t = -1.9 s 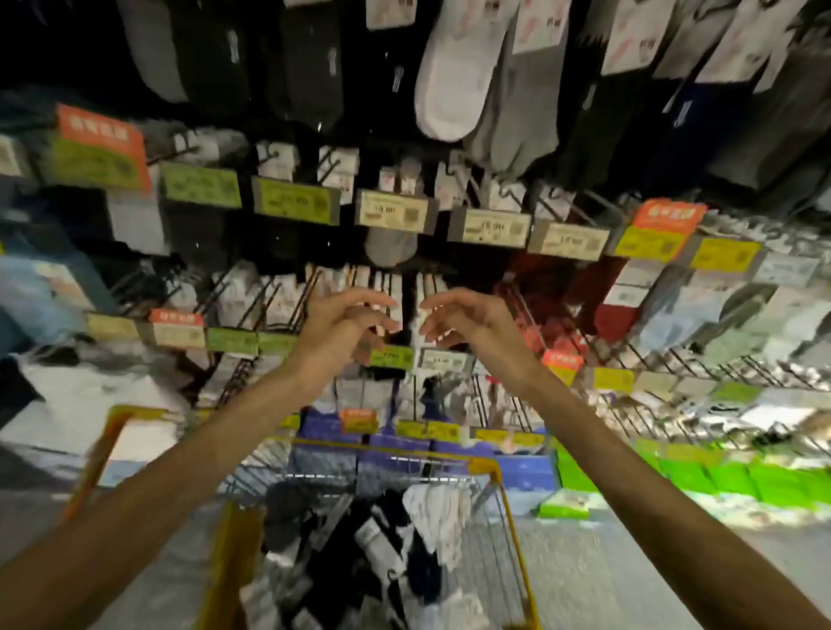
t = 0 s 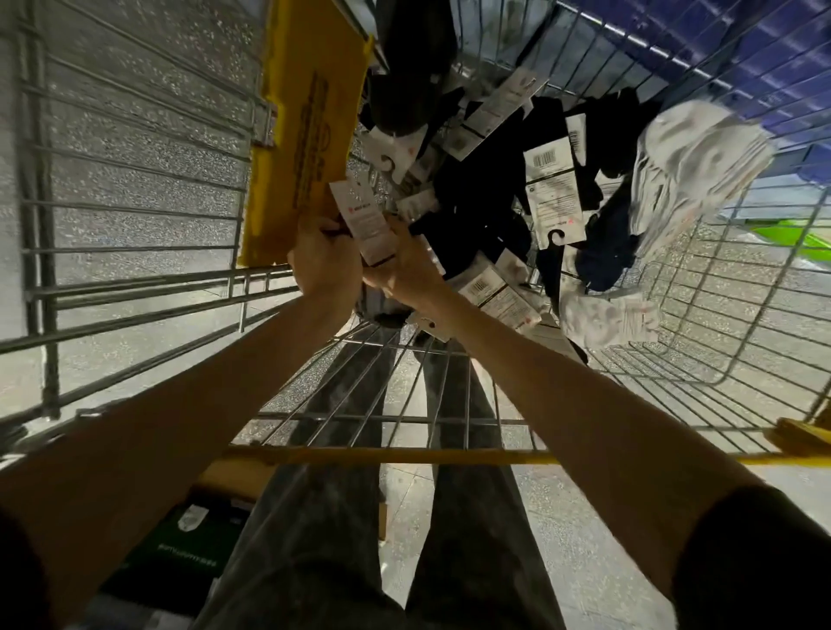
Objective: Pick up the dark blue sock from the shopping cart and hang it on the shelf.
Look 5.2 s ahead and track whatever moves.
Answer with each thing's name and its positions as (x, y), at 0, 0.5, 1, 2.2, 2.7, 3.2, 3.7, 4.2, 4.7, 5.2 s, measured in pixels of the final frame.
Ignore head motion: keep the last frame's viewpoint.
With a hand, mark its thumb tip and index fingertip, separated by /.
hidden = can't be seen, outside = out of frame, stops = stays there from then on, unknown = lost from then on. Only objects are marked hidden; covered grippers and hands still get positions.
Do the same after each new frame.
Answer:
dark gray sock pack: (377, 275) (447, 230) (437, 256) (501, 224) (448, 205) (465, 223) hidden hidden hidden hidden
light gray sock pack: hidden hidden hidden (480, 287) (484, 260) (489, 271) (491, 279) (495, 286) (486, 280) (464, 187)
dark blue sock pack: hidden hidden hidden (553, 324) (553, 324) (553, 324) (553, 324) (559, 319) (567, 312) (602, 274)
left hand: (328, 244)/(335, 228) (439, 202)/(442, 191) (451, 251)/(449, 218) (516, 234)/(509, 214) (471, 198)/(482, 192) (516, 268)/(485, 212) (511, 277)/(487, 223) (521, 282)/(503, 229) (507, 278)/(489, 235) (487, 196)/(457, 133)
right hand: (356, 271)/(384, 222) (490, 239)/(471, 228) (475, 255)/(452, 244) (540, 239)/(515, 280) (511, 250)/(509, 240) (551, 275)/(535, 251) (577, 362)/(537, 317) (561, 348)/(533, 312) (543, 342)/(530, 302) (584, 254)/(567, 254)

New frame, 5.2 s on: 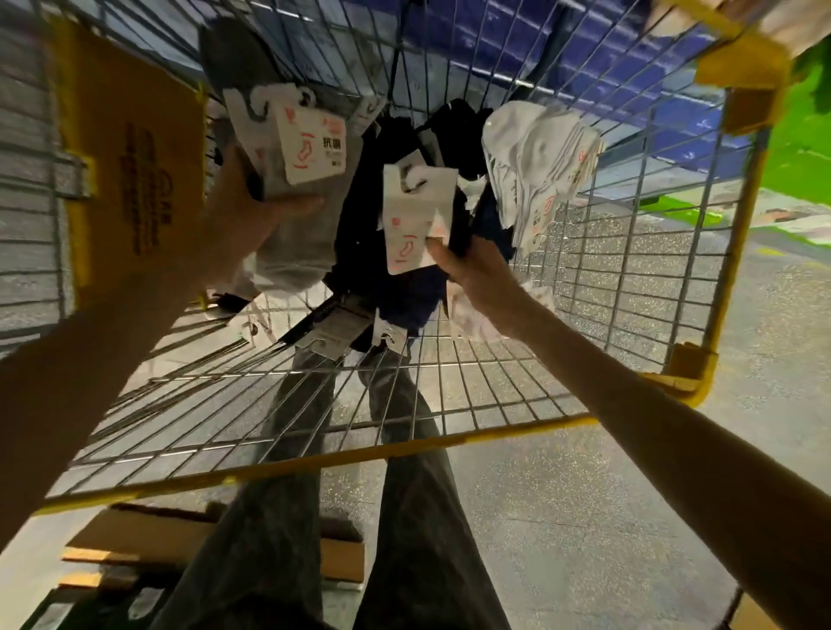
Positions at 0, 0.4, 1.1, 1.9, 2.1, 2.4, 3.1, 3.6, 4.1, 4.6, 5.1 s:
light gray sock pack: (299, 201) (216, 188) hidden hidden hidden hidden hidden hidden hidden hidden hidden
dark blue sock pack: (413, 260) (339, 214) hidden hidden hidden hidden hidden hidden hidden hidden hidden
left hand: (320, 206)/(280, 152) (259, 61)/outside unknown
right hand: (427, 245)/(422, 248) (417, 83)/(379, 100) unknown

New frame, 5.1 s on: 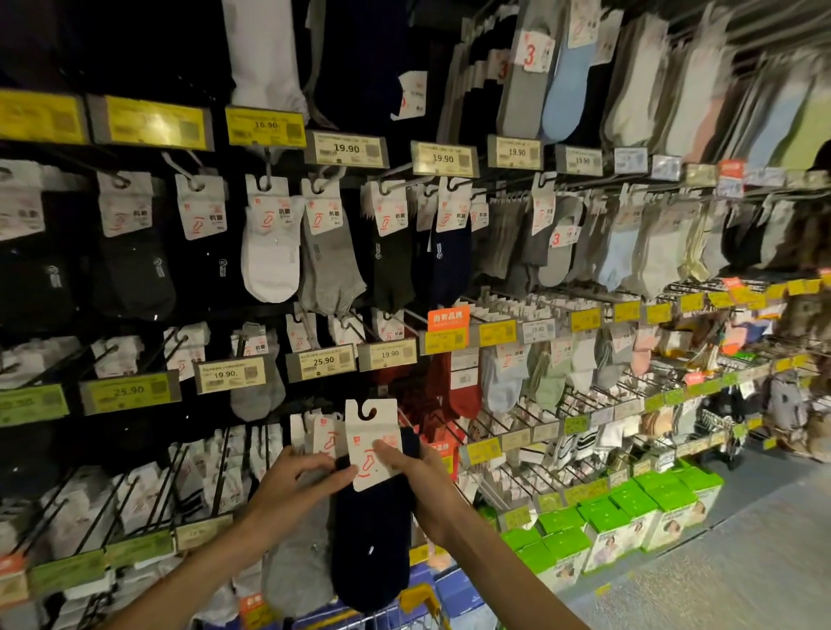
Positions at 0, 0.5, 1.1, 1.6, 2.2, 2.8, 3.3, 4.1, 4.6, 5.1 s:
light gray sock pack: (301, 539) (305, 578) (351, 524) (320, 525) (249, 570) (241, 563) (294, 545) (290, 519) (300, 473) (306, 463)
dark blue sock pack: (373, 517) (370, 556) (397, 506) (376, 498) (315, 528) (304, 529) (357, 523) (420, 509) (378, 459) (378, 452)
left hand: (351, 470)/(348, 479) (352, 518)/(351, 526) (384, 478)/(379, 486) (359, 471)/(358, 472) (294, 498)/(295, 507) (286, 503)/(286, 505) (343, 492)/(336, 502) (307, 507)/(304, 491) (319, 481)/(311, 460) (316, 441)/(320, 432)
right hand: (374, 443)/(367, 436) (377, 487)/(373, 475) (399, 455)/(395, 451) (373, 443)/(369, 434) (315, 457)/(309, 454) (308, 436)/(303, 438) (356, 437)/(353, 444) (414, 440)/(411, 451) (367, 417)/(366, 425) (367, 402)/(364, 407)

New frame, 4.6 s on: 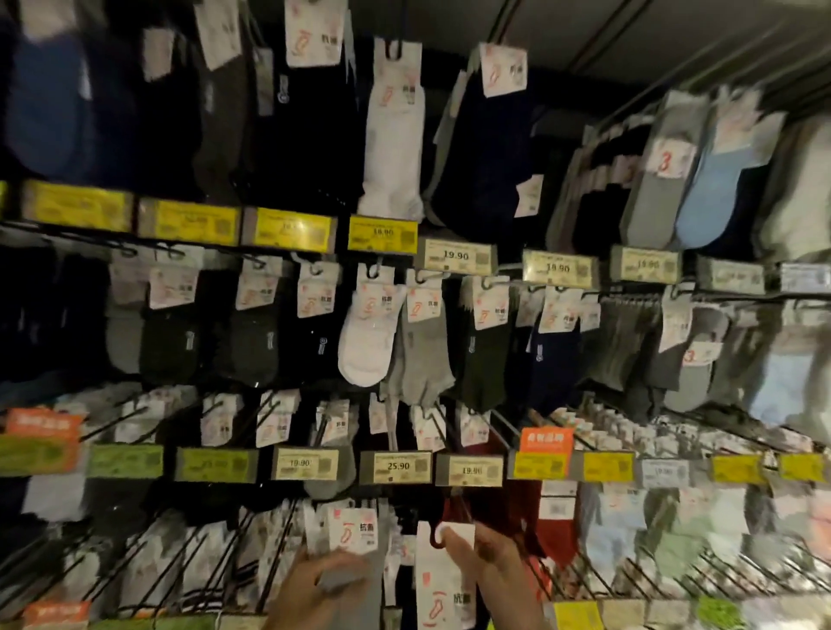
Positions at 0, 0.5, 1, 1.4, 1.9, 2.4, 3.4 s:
light gray sock pack: (353, 591) (362, 581) (340, 614) outside (357, 621) (368, 599) (400, 563)
dark blue sock pack: (444, 604) (445, 596) (436, 617) outside (429, 623) (438, 598) (461, 536)
left hand: (372, 608)/(368, 577) (378, 555)/(383, 544) (380, 572)/(380, 558) (370, 596)/(368, 581) (398, 576)/(399, 561) (407, 566)/(403, 547) (436, 532)/(430, 517)
right hand: (438, 542)/(435, 551) (441, 523)/(436, 530) (439, 505)/(432, 516) (427, 527)/(419, 534) (431, 524)/(424, 532) (437, 512)/(430, 521) (461, 477)/(457, 464)

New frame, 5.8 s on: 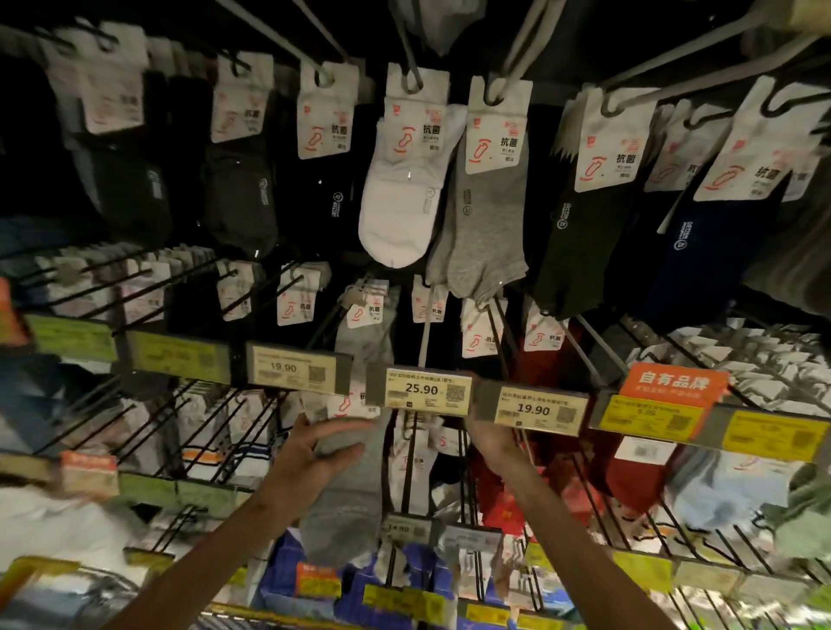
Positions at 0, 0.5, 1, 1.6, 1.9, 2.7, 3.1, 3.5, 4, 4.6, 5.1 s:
dark gray sock pack: hidden hidden hidden (46, 621) (28, 607) (67, 596) (120, 596) (152, 604) (128, 604) outside (159, 569)
light gray sock pack: (347, 483) (255, 555) outside outside outside (207, 600) (238, 607) (285, 610) (250, 600) (190, 617) (231, 573)
left hand: (364, 451)/(373, 424) (278, 516)/(246, 414) outside/(166, 532) (63, 548)/(86, 513) (41, 516)/(50, 514) (88, 536)/(102, 515) (151, 540)/(171, 515) (189, 534)/(198, 525) (160, 546)/(179, 528) (129, 557)/(159, 535) (211, 505)/(220, 493)
right hand: (449, 423)/(450, 437) (301, 494)/(328, 460) (175, 602)/(246, 536) (163, 588)/(228, 531) (160, 580)/(194, 536) (241, 546)/(252, 520) (277, 543)/(285, 509) (330, 553)/(325, 520) (287, 543)/(284, 520) (232, 541)/(221, 527) (240, 487)/(260, 472)

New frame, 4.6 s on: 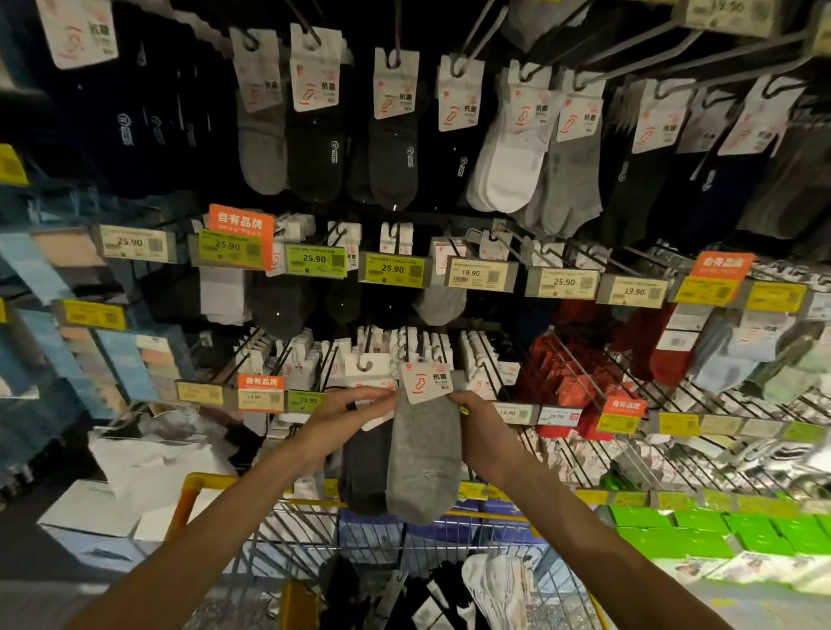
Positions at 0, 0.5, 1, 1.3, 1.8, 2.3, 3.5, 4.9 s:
dark gray sock pack: (366, 448) (398, 416) (421, 378) (427, 359) (402, 386) (366, 404) (411, 361) (383, 373)
light gray sock pack: (425, 444) (452, 411) (469, 373) (471, 354) (449, 384) (415, 402) (458, 362) (446, 275)
left hand: (396, 398)/(398, 392) (431, 370)/(427, 367) (454, 338)/(446, 335) (461, 314)/(456, 311) (436, 349)/(435, 347) (402, 369)/(403, 367) (449, 320)/(451, 318) (380, 351)/(375, 327)
right hand: (446, 394)/(428, 392) (458, 352)/(452, 352) (481, 322)/(479, 314) (484, 300)/(482, 289) (457, 328)/(463, 318) (427, 327)/(422, 330) (473, 297)/(477, 288) (425, 310)/(427, 311)

